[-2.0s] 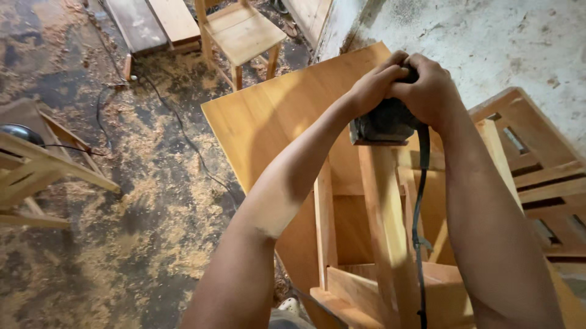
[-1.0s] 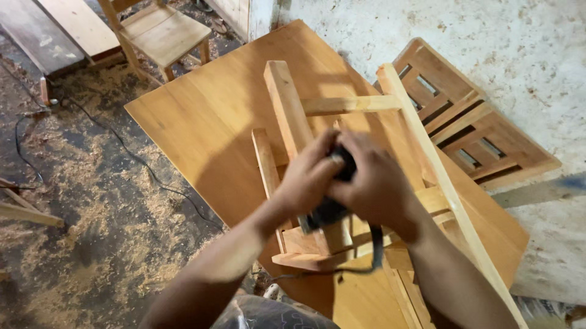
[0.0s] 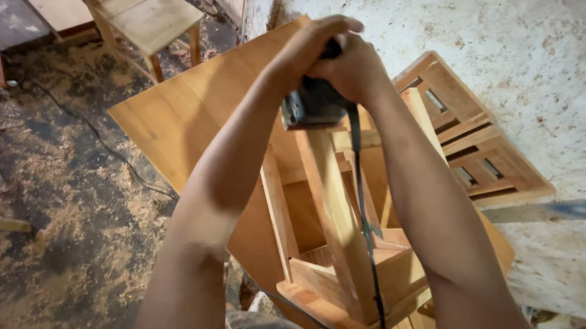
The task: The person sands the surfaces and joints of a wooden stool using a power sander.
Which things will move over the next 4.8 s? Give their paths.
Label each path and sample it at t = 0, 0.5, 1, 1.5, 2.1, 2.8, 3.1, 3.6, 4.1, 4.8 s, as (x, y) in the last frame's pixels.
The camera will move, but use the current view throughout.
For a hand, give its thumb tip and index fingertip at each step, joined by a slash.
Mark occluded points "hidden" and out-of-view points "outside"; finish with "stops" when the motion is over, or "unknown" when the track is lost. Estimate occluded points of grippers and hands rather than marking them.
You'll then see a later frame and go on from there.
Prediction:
blue corded power sander: (317, 97) (315, 118) (330, 187) (358, 259) (333, 206) (311, 113) (295, 84) (292, 93) (346, 113) (323, 118)
left hand: (345, 32)/(356, 32) (336, 51)/(350, 53) (356, 121)/(366, 118) (392, 203)/(399, 185) (286, 318)/(274, 286) (240, 302)/(235, 313) (242, 263)/(240, 273) (242, 248)/(246, 254) (255, 266)/(256, 268) (283, 239)/(279, 194)
right hand: (311, 76)/(323, 49) (307, 92)/(321, 64) (323, 160)/(335, 131) (350, 238)/(361, 204) (328, 188)/(346, 164) (310, 91)/(327, 80) (293, 55)/(313, 48) (286, 80)/(302, 62) (349, 101)/(360, 73) (328, 109)/(335, 87)

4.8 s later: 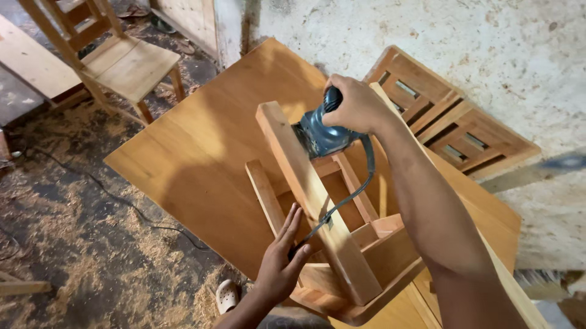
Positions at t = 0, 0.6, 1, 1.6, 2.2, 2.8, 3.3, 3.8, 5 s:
blue corded power sander: (324, 128) (338, 135) (363, 122) (355, 126) (327, 133) (370, 128) (367, 128) (336, 135) (373, 131)
left hand: (309, 247)/(297, 205) (305, 256)/(290, 212) (288, 264)/(280, 231) (307, 260)/(296, 226) (310, 264)/(301, 224) (302, 260)/(296, 254) (286, 262)/(280, 266) (288, 262)/(284, 265) (302, 266)/(300, 264)
right hand: (327, 120)/(329, 98) (341, 125)/(343, 104) (366, 114)/(369, 95) (358, 117)/(362, 97) (324, 124)/(329, 101) (374, 119)/(378, 104) (372, 120)/(375, 99) (341, 125)/(345, 107) (381, 123)/(384, 105)

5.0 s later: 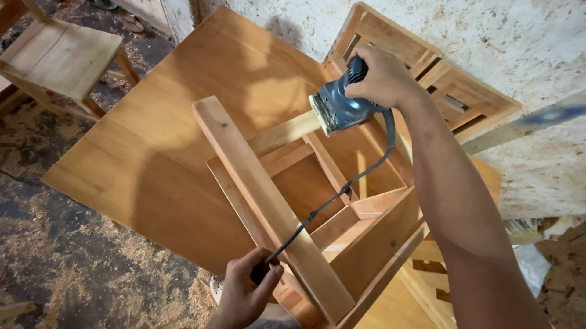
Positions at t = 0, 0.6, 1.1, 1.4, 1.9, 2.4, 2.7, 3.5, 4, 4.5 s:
blue corded power sander: (344, 102) (309, 115) (284, 121) (304, 116) (345, 99) (314, 110) (284, 119) (349, 107) (352, 103) (314, 105)
left hand: (280, 267)/(278, 264) (281, 269)/(279, 265) (277, 272)/(273, 268) (274, 272)/(273, 268) (277, 269)/(276, 262) (279, 269)/(276, 260) (279, 269)/(276, 260) (276, 272)/(274, 263) (275, 271)/(268, 254) (259, 286)/(253, 259)
right hand: (352, 93)/(354, 70) (312, 100)/(315, 76) (285, 111)/(283, 85) (309, 104)/(307, 83) (350, 90)/(354, 70) (313, 96)/(316, 75) (279, 107)/(285, 84) (360, 95)/(371, 89) (358, 92)/(368, 71) (322, 116)/(368, 59)

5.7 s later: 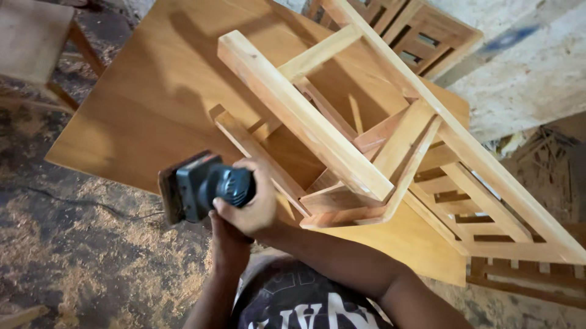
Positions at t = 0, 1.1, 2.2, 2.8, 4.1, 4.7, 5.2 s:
blue corded power sander: (206, 186) (180, 176) (188, 151) (229, 145) (229, 145) (229, 145) (241, 133)
unfinished wooden chair: (380, 146) (380, 146) (380, 146) (380, 146) (512, 113) (458, 124) (510, 132)
left hand: (212, 213)/(235, 195) (202, 184)/(181, 186) (206, 171)/(172, 173) (245, 190)/(228, 180) (363, 172)/(354, 167) (362, 205)/(352, 190) (251, 152)/(219, 106)
right hand: (221, 200)/(237, 169) (279, 252)/(276, 234) (327, 252)/(330, 247) (450, 222)/(445, 218) (528, 133)/(510, 129) (504, 143)/(475, 142) (434, 261)/(429, 259)

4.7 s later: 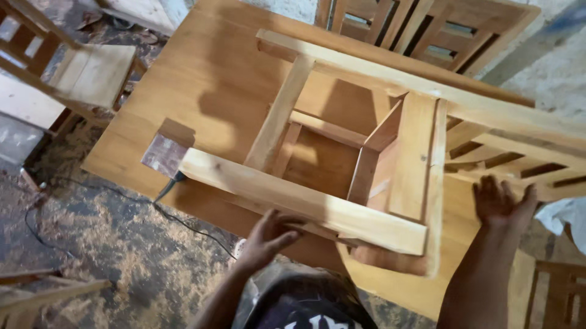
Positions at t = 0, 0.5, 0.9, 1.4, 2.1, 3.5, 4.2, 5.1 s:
blue corded power sander: (168, 157) (201, 145) (224, 189) (300, 249) (329, 248) (334, 246) (272, 192) (278, 207)
unfinished wooden chair: (385, 160) (421, 215) stops
left hand: (295, 233)/(292, 215) (219, 164)/(192, 120) (220, 190)/(222, 172) (288, 237)/(311, 214) (287, 274)/(302, 276) (339, 258)/(343, 226) (287, 196)/(299, 183) (304, 197)/(311, 192)
right hand: (536, 188)/(502, 181) (413, 316)/(410, 313) (279, 265)/(293, 251) (307, 260)/(333, 253) (333, 262)/(362, 265) (351, 238)/(367, 237) (280, 198)/(291, 188) (292, 194)/(300, 187)

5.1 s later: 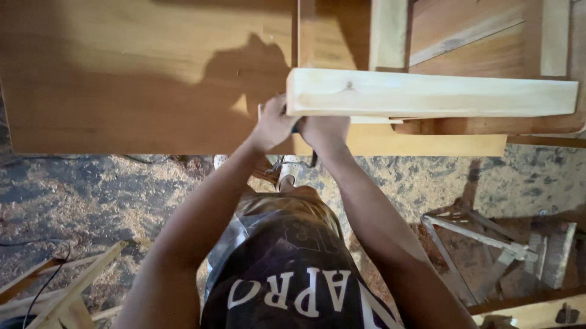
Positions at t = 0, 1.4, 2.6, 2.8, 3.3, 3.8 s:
blue corded power sander: (298, 126) (282, 111) (277, 108) (296, 121) (371, 130) (311, 129)
left hand: (303, 106)/(304, 98) (280, 116)/(290, 94) (277, 110)/(290, 90) (301, 103)/(302, 96) (375, 110)/(377, 102) (235, 79)/(261, 59)
right hand: (295, 107)/(301, 95) (280, 97)/(279, 98) (278, 102)/(287, 86) (300, 109)/(305, 93) (376, 107)/(385, 97) (315, 108)/(323, 92)

